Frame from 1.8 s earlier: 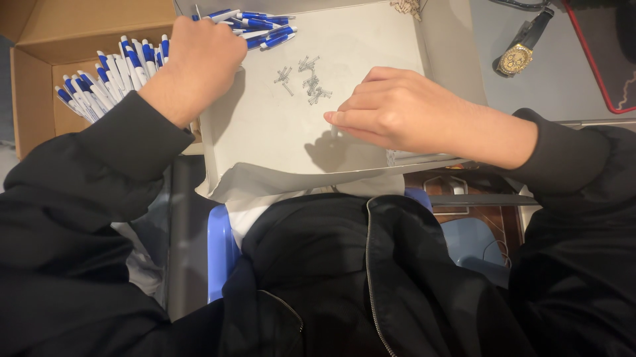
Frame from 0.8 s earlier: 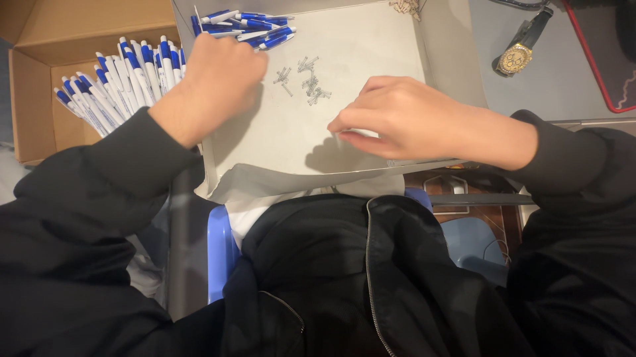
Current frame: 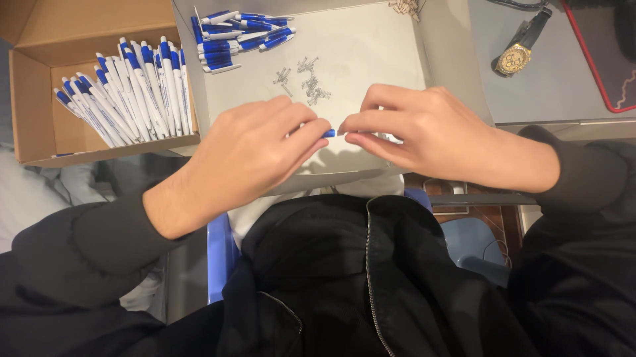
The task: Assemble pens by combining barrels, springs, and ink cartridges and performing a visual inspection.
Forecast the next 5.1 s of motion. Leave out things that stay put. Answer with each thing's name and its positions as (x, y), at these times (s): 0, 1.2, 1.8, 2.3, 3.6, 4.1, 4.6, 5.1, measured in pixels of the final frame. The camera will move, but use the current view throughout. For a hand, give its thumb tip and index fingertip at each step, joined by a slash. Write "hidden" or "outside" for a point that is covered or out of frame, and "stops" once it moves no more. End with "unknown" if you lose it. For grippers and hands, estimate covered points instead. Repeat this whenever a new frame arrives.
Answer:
white pen barrel: (390, 138) (386, 151) (379, 147) (376, 148) hidden hidden hidden hidden
blue pen top with white clicker: (324, 134) (337, 145) (341, 148) (342, 149) hidden (319, 157) (330, 161) (320, 161)
left hand: (327, 136)/(313, 131) (335, 149)/(324, 146) (316, 139)/(319, 153) (317, 137)/(320, 149) (320, 147)/(323, 159) (319, 148)/(327, 159) (337, 159)/(317, 168) (333, 157)/(338, 157)
right hand: (352, 136)/(347, 129) (350, 149)/(348, 142) (351, 160)/(336, 127) (351, 159)/(334, 128) (362, 153)/(326, 127) (365, 154)/(325, 128) (361, 160)/(326, 130) (360, 159)/(324, 127)

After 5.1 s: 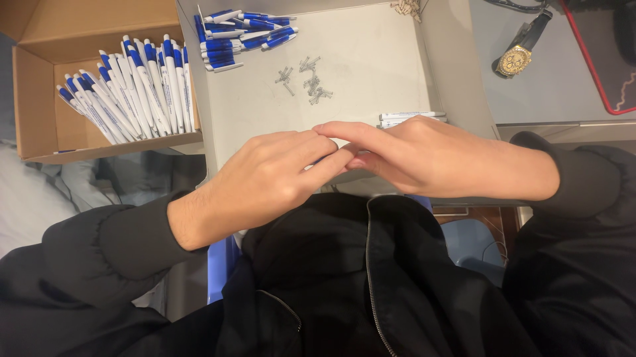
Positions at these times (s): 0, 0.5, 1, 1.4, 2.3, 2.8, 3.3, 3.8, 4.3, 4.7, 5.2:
white pen barrel: hidden (376, 155) (364, 171) (371, 172) (380, 171) (381, 173) (383, 176) (376, 168) (380, 172) (380, 171) (381, 177)
blue pen top with white clicker: (322, 160) (311, 160) (283, 181) (301, 183) (313, 185) (318, 188) (311, 187) (302, 183) (307, 188) stops
left hand: (334, 157)/(340, 156) (317, 167)/(318, 149) (305, 181)/(321, 162) (304, 186)/(334, 153) (329, 189)/(327, 171) (330, 192)/(329, 178) (327, 186)/(326, 174) (324, 185)/(320, 167) (328, 192)/(325, 175) stops
right hand: (362, 159)/(326, 127) (382, 170)/(358, 139) (408, 164)/(400, 153) (415, 161)/(406, 150) (432, 163)/(408, 152) (437, 166)/(418, 166) (448, 177)/(405, 167) (421, 152)/(419, 148) (430, 164)/(413, 152) (426, 166)/(413, 151) (438, 178)/(415, 175)

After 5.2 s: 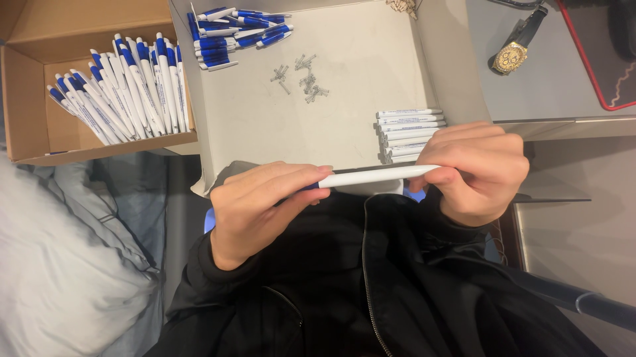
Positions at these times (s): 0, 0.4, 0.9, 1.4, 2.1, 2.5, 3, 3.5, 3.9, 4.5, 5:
right hand: (435, 176)/(412, 173) (442, 171)/(428, 186) (402, 157)/(396, 148) (414, 171)/(395, 166) (412, 185)/(397, 149) (398, 154)/(397, 148) (411, 168)/(395, 157) (431, 179)/(406, 177) (393, 165)/(397, 146) (409, 171)/(396, 164) (414, 187)/(393, 153)

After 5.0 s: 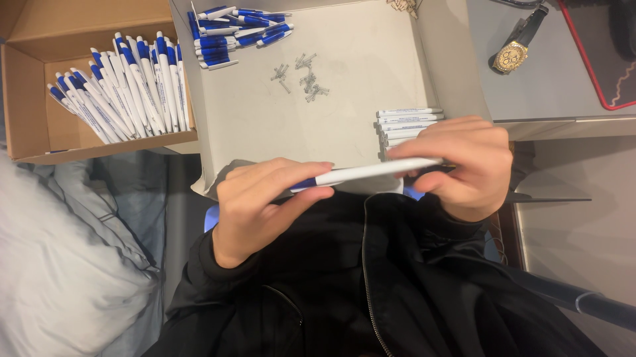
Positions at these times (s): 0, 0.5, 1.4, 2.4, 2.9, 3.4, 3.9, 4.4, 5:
white pen barrel: (377, 170) (371, 166) (372, 169) (371, 169) (368, 167) (310, 159) (79, 99) (85, 95) (105, 63)
blue pen top with white clicker: (301, 184) (296, 183) (300, 185) (299, 186) (293, 179) (220, 179) (2, 165) (53, 87) (94, 24)
left hand: (330, 190)/(325, 169) (328, 189)/(321, 164) (331, 190)/(326, 168) (331, 191)/(326, 169) (326, 180)/(317, 164) (270, 173)/(245, 163) (31, 142)/(16, 140) (13, 84)/(23, 76) (110, 83)/(114, 63)
right hand: (415, 187)/(394, 152) (396, 159)/(394, 148) (404, 163)/(392, 161) (404, 162)/(394, 162) (398, 162)/(394, 161) (399, 150)/(389, 154) (400, 137)/(391, 142) (399, 134)/(388, 140) (394, 131)/(386, 138)

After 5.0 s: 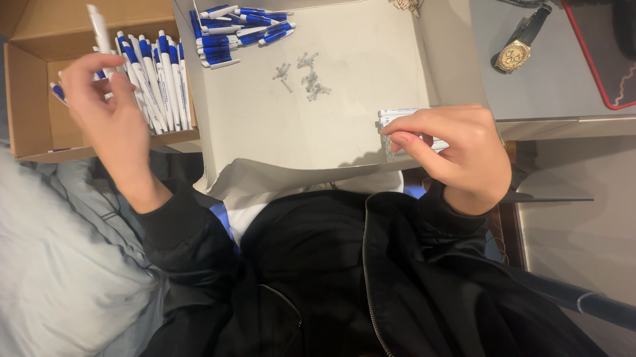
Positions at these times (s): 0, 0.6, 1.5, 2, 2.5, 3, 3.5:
white pen barrel: (108, 61) (128, 84) (131, 90) stops
blue pen top with white clicker: (97, 22) (122, 43) stops
left hand: (112, 81)/(117, 61) (135, 86)/(139, 72) (140, 97)/(161, 67) (239, 111)/(267, 110) (268, 154)/(266, 153) (264, 154)/(264, 168) (260, 154)/(264, 171)
right hand: (396, 130)/(388, 137) (394, 130)/(386, 135) (413, 135)/(407, 137) (402, 111)/(400, 113) (395, 113)/(396, 114) (397, 115)/(395, 115) (399, 117)/(396, 115)

